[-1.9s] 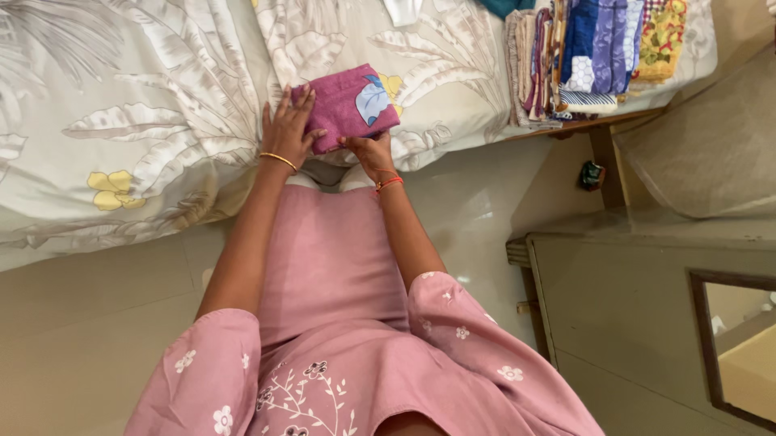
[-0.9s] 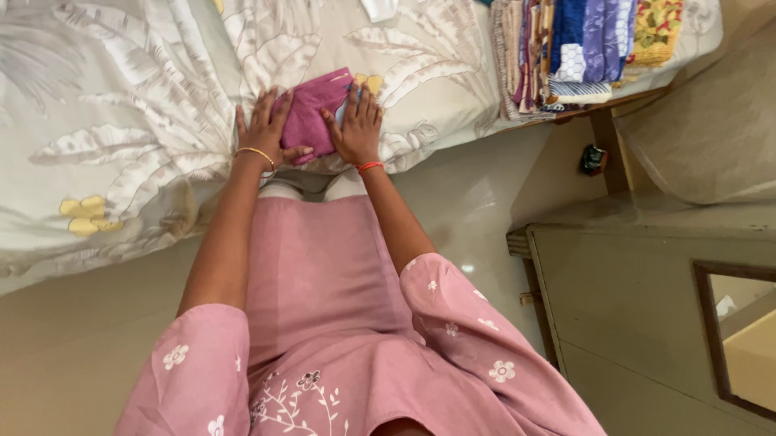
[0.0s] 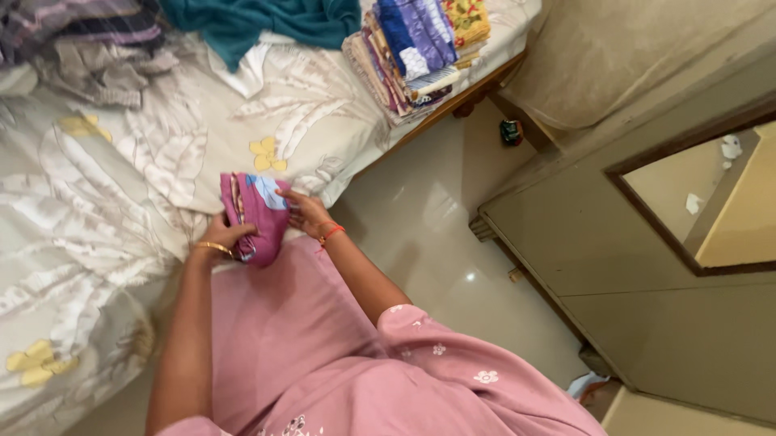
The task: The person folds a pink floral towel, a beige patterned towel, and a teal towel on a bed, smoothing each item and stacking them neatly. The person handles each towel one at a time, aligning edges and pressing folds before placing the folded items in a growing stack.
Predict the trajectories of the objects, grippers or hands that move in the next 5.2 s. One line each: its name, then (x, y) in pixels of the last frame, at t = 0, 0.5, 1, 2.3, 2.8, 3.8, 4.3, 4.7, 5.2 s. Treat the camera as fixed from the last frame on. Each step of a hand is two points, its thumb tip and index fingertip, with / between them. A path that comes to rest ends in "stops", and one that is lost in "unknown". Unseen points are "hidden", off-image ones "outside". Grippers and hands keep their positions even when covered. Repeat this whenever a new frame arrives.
pink floral towel: (256, 216) (285, 141) (429, 13) outside outside outside stops
left hand: (255, 225)/(252, 214) (271, 158)/(239, 128) (289, 193)/(276, 126) (274, 186)/(280, 148) (276, 185)/(282, 150) (299, 171)/(284, 140) (295, 213)/(298, 185) (135, 303)/(54, 238) (104, 303)/(54, 236)
right hand: (279, 192)/(279, 197) (335, 171)/(310, 158) (448, 68)/(448, 52) (458, 11)/(503, 7) (446, 15)/outside (240, 181)/(261, 120) (234, 153)/(266, 120) (226, 159)/(260, 115) (240, 165)/(272, 124)

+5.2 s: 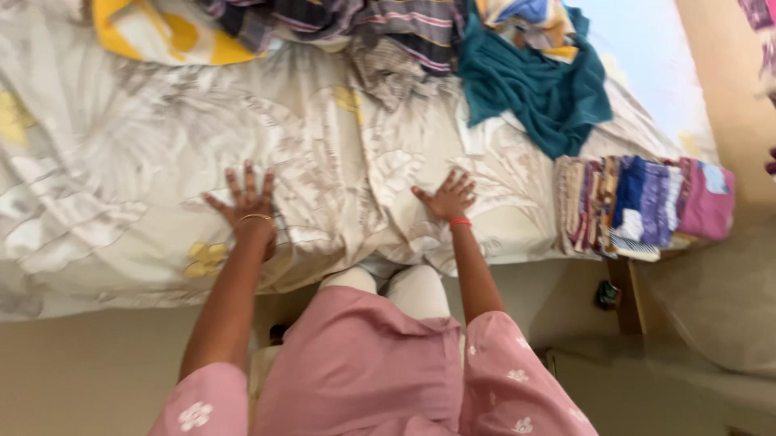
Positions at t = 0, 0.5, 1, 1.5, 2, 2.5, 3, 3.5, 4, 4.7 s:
beige patterned towel: (390, 70) (391, 50) (371, 93) (320, 149) (310, 158) (416, 153) (436, 152) (446, 148) (440, 141) (309, 149)
left hand: (257, 232)/(267, 161) (265, 230)/(269, 163) (273, 237)/(273, 163) (276, 203)/(258, 172) (279, 205)/(259, 171) (267, 204)/(266, 160) (273, 235)/(262, 159) (265, 205)/(262, 158) (273, 241)/(264, 158) (278, 239)/(273, 187)
right hand: (414, 186)/(456, 168) (356, 104)/(377, 82) (315, 166)/(343, 170) (298, 204)/(297, 199) (333, 163)/(355, 130) (493, 157)/(510, 133) (449, 184)/(473, 162) (401, 131)/(405, 132) (400, 88)/(406, 89) (130, 184)/(111, 159)

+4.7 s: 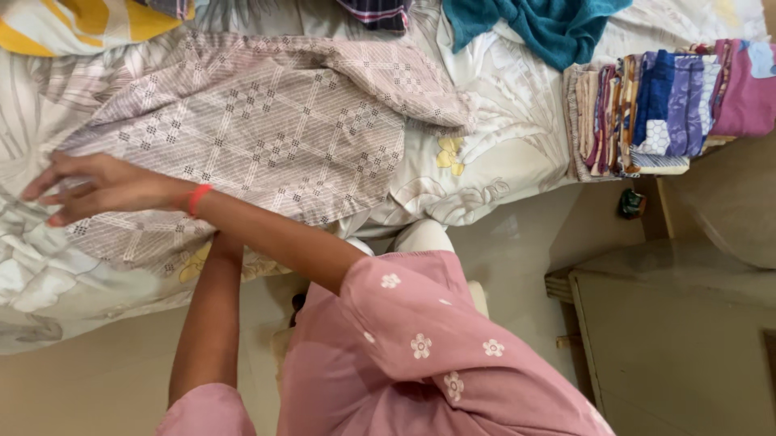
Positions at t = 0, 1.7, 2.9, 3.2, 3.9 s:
beige patterned towel: (261, 139) (231, 144) (295, 132) (286, 132) (323, 150)
left hand: (262, 231)/(247, 176) (258, 209)/(238, 170) unknown
right hand: (61, 213)/(29, 189) (402, 2)/outside (540, 31)/(562, 49) (506, 98)/(514, 111) (560, 193)/(561, 197)

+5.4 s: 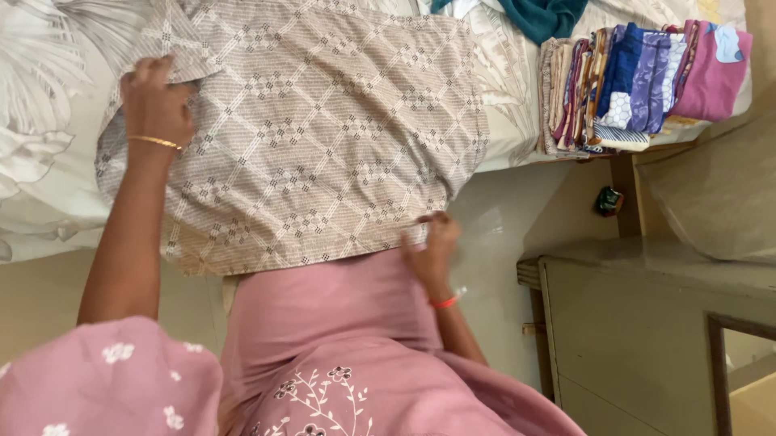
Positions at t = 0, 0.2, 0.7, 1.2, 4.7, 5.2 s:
beige patterned towel: (309, 136) (311, 132) (286, 134) (289, 129) (293, 84) (268, 62)
left hand: (181, 107)/(190, 97) (195, 94)/(195, 91) (94, 88)/(2, 42) (167, 255)/(194, 256) unknown
right hand: (403, 238)/(419, 226) (353, 262)/(367, 245) (372, 264)/(381, 246) (465, 213)/(457, 221) (496, 69)/(508, 66) (432, 164)/(440, 156)

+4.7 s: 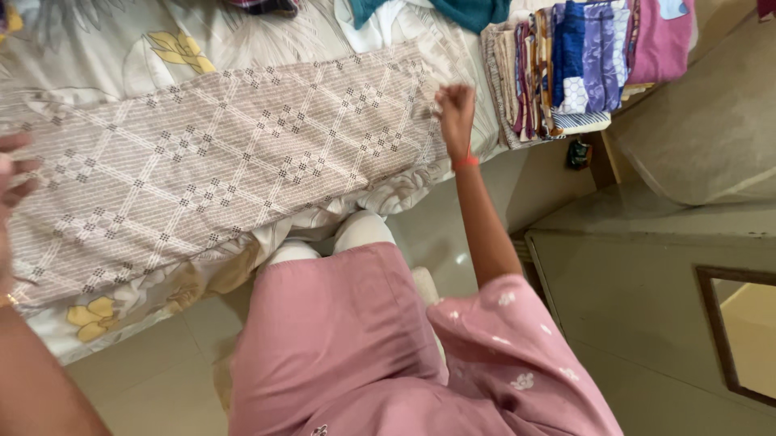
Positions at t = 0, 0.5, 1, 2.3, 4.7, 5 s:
beige patterned towel: (230, 167) (191, 175) (191, 175) (205, 177) (211, 186) (222, 169)
right hand: (439, 92)/(449, 87) (395, 218)/(401, 210) (430, 194)/(438, 187) (455, 145)/(457, 154) (413, 78)/(421, 68) (356, 156)/(367, 124)

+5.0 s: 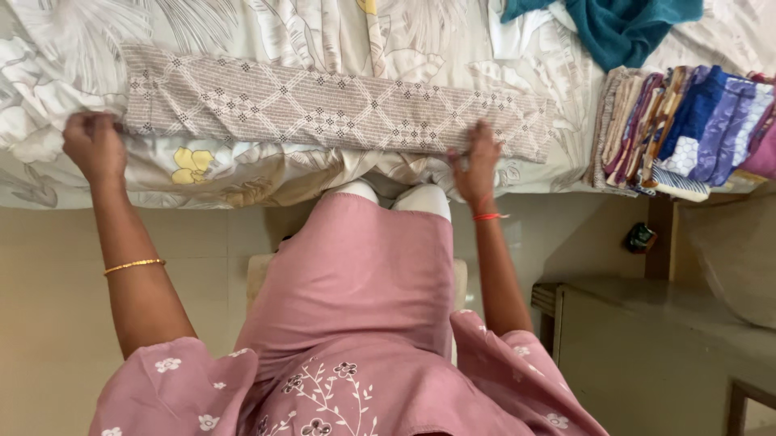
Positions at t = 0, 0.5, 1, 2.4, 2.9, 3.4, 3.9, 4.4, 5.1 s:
beige patterned towel: (333, 108) (332, 105) (336, 114) (376, 125) (340, 117) stops
left hand: (108, 116)/(104, 115) (121, 120)/(109, 122) (199, 121)/(188, 101) (359, 138)/(353, 88) (357, 135)/(351, 85) (356, 136)/(352, 87) (354, 135)/(345, 83) (259, 113)/(222, 73) (167, 92)/(155, 57)
right hand: (453, 146)/(476, 121) (449, 163)/(463, 141) (388, 150)/(410, 121) (527, 137)/(560, 120) (436, 97)/(484, 77) (375, 95)/(419, 82) (374, 96)/(416, 80) (378, 95)/(417, 80) (381, 97)/(421, 81)

